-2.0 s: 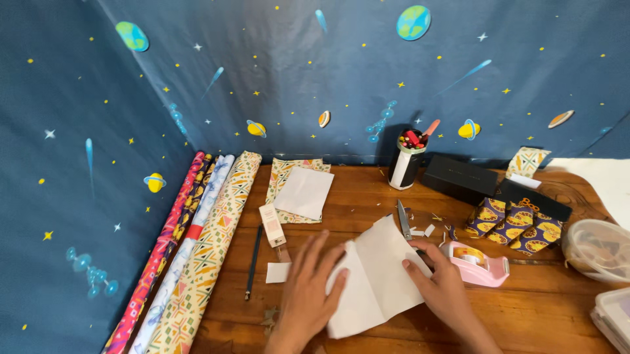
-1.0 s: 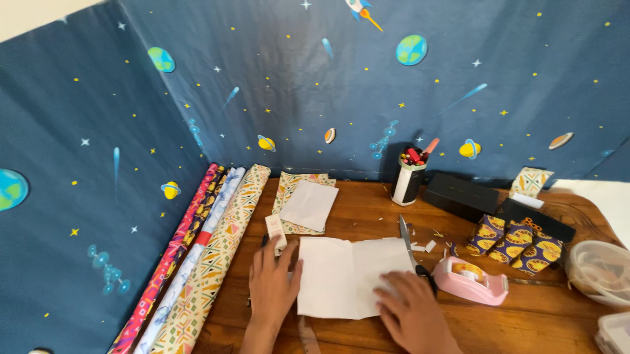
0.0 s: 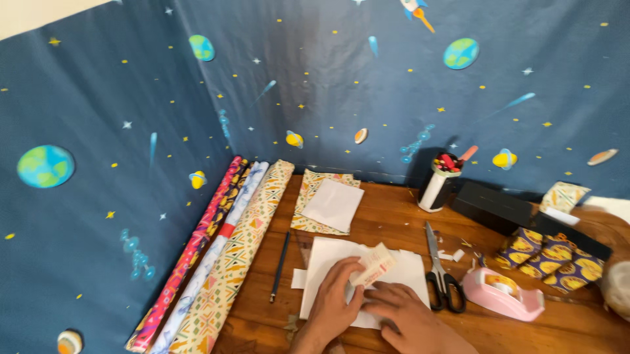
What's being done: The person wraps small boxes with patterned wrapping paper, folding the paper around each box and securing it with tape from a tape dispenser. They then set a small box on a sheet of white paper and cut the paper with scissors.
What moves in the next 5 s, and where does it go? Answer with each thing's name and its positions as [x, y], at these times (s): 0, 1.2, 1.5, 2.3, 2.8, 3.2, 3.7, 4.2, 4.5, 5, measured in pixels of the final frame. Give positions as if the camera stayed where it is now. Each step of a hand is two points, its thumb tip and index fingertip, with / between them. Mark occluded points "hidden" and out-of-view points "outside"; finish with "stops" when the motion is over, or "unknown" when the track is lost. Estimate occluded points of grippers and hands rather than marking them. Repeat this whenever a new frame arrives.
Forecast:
creased sheet of paper with white back: [364, 283] [357, 284] [355, 285] [355, 285] [360, 285] [360, 284] [358, 286] [354, 279] [362, 276] [394, 259]
small cream and pink box: [373, 265] [394, 302] [404, 312] [406, 315] [403, 315] [383, 311] [334, 233] [329, 233] stops
left hand: [360, 287]/[361, 267] [347, 291]/[353, 269] [346, 289]/[352, 270] [347, 293]/[349, 280] [349, 292]/[354, 279] [347, 291]/[353, 278] [314, 310]/[301, 284] [309, 291]/[304, 276] [333, 278]/[330, 265] [359, 256]/[361, 248]
right hand: [390, 329]/[369, 310] [408, 315]/[396, 298] [419, 322]/[404, 307] [423, 328]/[407, 313] [413, 334]/[397, 311] [399, 323]/[379, 306] [348, 244]/[351, 233] [383, 255]/[389, 235] [397, 268]/[401, 248] [413, 269]/[417, 247]

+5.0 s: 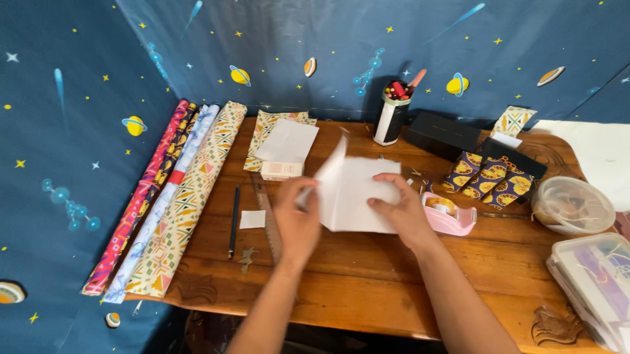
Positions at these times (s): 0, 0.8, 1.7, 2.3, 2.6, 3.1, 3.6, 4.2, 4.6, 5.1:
creased sheet of paper with white back: [349, 193] [347, 175] [337, 153] [303, 134] [309, 138] [343, 145] [350, 151] stops
black-handled scissors: [381, 193] [381, 193] [385, 202] [354, 220] [345, 220] [353, 208] [359, 205] [359, 208] [358, 210] [357, 212]
left hand: [313, 192]/[314, 184] [320, 200]/[327, 198] [326, 186]/[323, 175] [301, 169]/[294, 163] [307, 173]/[301, 167] [330, 182]/[326, 175] [335, 188]/[330, 178] [337, 189]/[334, 181] [334, 190]/[334, 185] [335, 191]/[336, 187]
right hand: [369, 202]/[373, 180] [389, 188]/[397, 168] [377, 232]/[385, 213] [363, 253]/[363, 229] [379, 250]/[351, 240] [380, 240]/[349, 225] [379, 238]/[355, 222] [379, 238]/[356, 224] [373, 242]/[353, 225] [364, 246]/[352, 226]

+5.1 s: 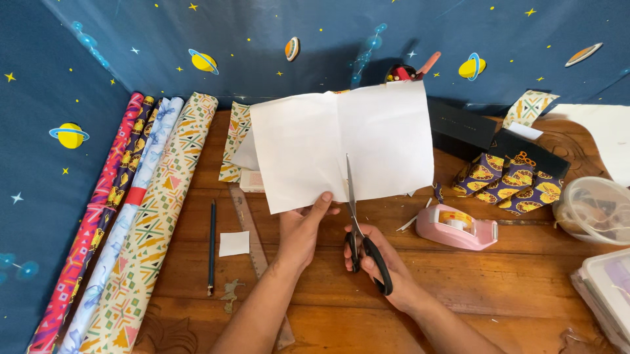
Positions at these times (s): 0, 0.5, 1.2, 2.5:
right hand: [364, 260]/[347, 231] [354, 256]/[346, 230] [348, 260]/[345, 229] [348, 258]/[342, 234]

